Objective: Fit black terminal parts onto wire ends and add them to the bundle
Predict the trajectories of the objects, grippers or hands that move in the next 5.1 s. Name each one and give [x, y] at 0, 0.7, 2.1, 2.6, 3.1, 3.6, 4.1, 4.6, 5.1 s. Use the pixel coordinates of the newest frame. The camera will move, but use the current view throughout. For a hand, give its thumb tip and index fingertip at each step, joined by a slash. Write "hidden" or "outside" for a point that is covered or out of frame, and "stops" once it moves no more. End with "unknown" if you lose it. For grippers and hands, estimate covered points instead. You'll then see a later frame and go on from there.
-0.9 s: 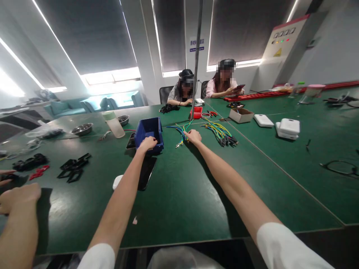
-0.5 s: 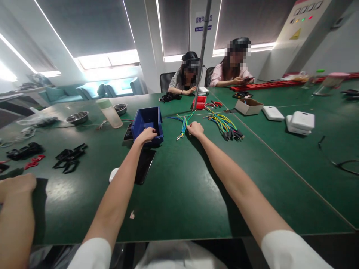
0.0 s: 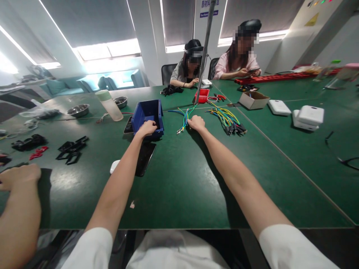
short yellow wire: [187, 116] [187, 115] [194, 112] [206, 120] [206, 128] [207, 130] [209, 134] stops
black terminal sleeve: hidden hidden [153, 122] [175, 137] [182, 141] [182, 143] [185, 147] stops
left hand: [156, 129]/[156, 129] [156, 128]/[157, 128] [157, 122]/[156, 122] [178, 137]/[177, 137] [186, 143]/[184, 142] [185, 145]/[184, 143] [187, 149]/[187, 147] stops
right hand: [188, 121]/[191, 122] [190, 122]/[191, 123] [196, 119]/[194, 124] [198, 126]/[199, 128] [196, 133]/[199, 134] [200, 131]/[200, 134] [202, 135]/[206, 136] [202, 136]/[203, 139] [202, 137]/[202, 139]

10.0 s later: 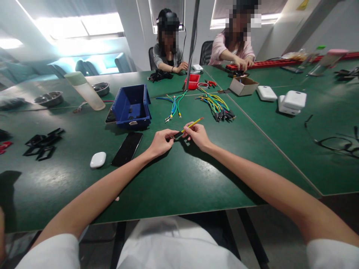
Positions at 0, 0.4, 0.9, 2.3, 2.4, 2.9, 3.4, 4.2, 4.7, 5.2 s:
short yellow wire: [192, 124] [192, 124] [191, 124] [191, 121] [190, 120] [189, 121] [187, 119] [179, 124] [180, 122] [191, 112]
black terminal sleeve: [178, 134] [178, 135] [178, 135] [182, 135] [181, 135] [181, 136] [180, 136] [179, 139] [180, 138] [189, 129]
left hand: [173, 140]/[180, 133] [174, 140]/[180, 133] [175, 141]/[180, 134] [180, 138]/[180, 136] [180, 139]/[180, 136] [181, 139]/[178, 136] [181, 138]/[177, 137] [181, 142]/[179, 141] [180, 140]/[179, 139] [180, 143]/[180, 142]
right hand: [183, 127]/[184, 128] [183, 127]/[184, 129] [183, 126]/[183, 129] [184, 124]/[185, 128] [183, 125]/[185, 128] [182, 125]/[180, 118] [180, 131]/[178, 121] [179, 136]/[176, 118] [180, 133]/[177, 118] [189, 125]/[189, 110]

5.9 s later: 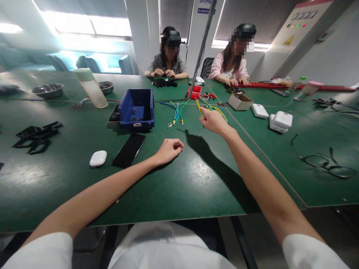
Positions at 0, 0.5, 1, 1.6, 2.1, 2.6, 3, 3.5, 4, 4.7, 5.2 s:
short yellow wire: [200, 109] [215, 103] [219, 109] [219, 111] hidden hidden hidden hidden hidden hidden hidden
left hand: [181, 149]/[184, 150] [182, 149]/[185, 150] [183, 149]/[184, 150] [182, 149]/[184, 150] [168, 128]/[169, 128] [145, 113]/[147, 112] [146, 119]/[146, 118] [144, 119]/[147, 119] [144, 113]/[146, 113] [147, 110]/[147, 110] [147, 110]/[147, 110]
right hand: [201, 119]/[200, 109] [215, 113]/[215, 109] [219, 120]/[221, 116] [221, 121]/[223, 119] [220, 122]/[222, 119] [221, 121]/[222, 120] [220, 121]/[222, 120] [220, 121]/[222, 119] [218, 121]/[222, 119] [216, 114]/[218, 114] [192, 116]/[195, 117]

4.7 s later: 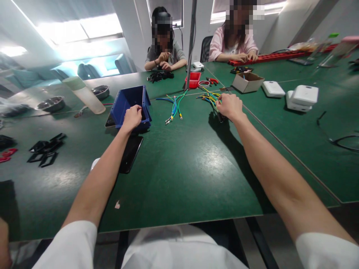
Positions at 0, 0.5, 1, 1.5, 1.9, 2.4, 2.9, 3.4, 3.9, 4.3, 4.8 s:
long green-yellow wire: [179, 103] [179, 103] [179, 103] [179, 102] [182, 100] [185, 98] [186, 98] [188, 98] [186, 101] [187, 110] [187, 111]
left hand: [141, 110]/[142, 110] [141, 109]/[142, 109] [143, 112]/[143, 110] [142, 115]/[145, 111] [141, 116]/[145, 111] [141, 116]/[145, 111] [140, 115]/[143, 111] [139, 113]/[141, 110] [140, 112]/[140, 108] [141, 110]/[139, 107] [138, 111]/[135, 108]
right hand: [217, 102]/[220, 101] [190, 108]/[194, 109] [177, 112]/[182, 114] [179, 112]/[184, 114] [183, 111]/[184, 115] [184, 107]/[185, 110] [184, 107]/[185, 110] [184, 108]/[185, 111] [182, 112]/[185, 115] [182, 123]/[185, 127] [183, 124]/[186, 129]

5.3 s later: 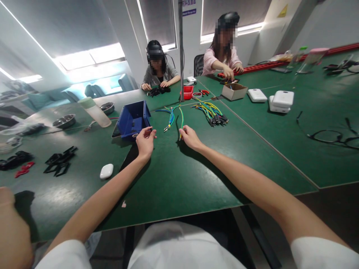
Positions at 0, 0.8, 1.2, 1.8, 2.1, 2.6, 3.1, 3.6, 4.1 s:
long green-yellow wire: [182, 120] [183, 119] [187, 117] [190, 118] [192, 117] [191, 112] [190, 108] [187, 109] [185, 110]
black terminal sleeve: [150, 132] [168, 139] stops
left hand: [155, 130]/[153, 128] [172, 140]/[171, 138] [174, 141]/[173, 140] stops

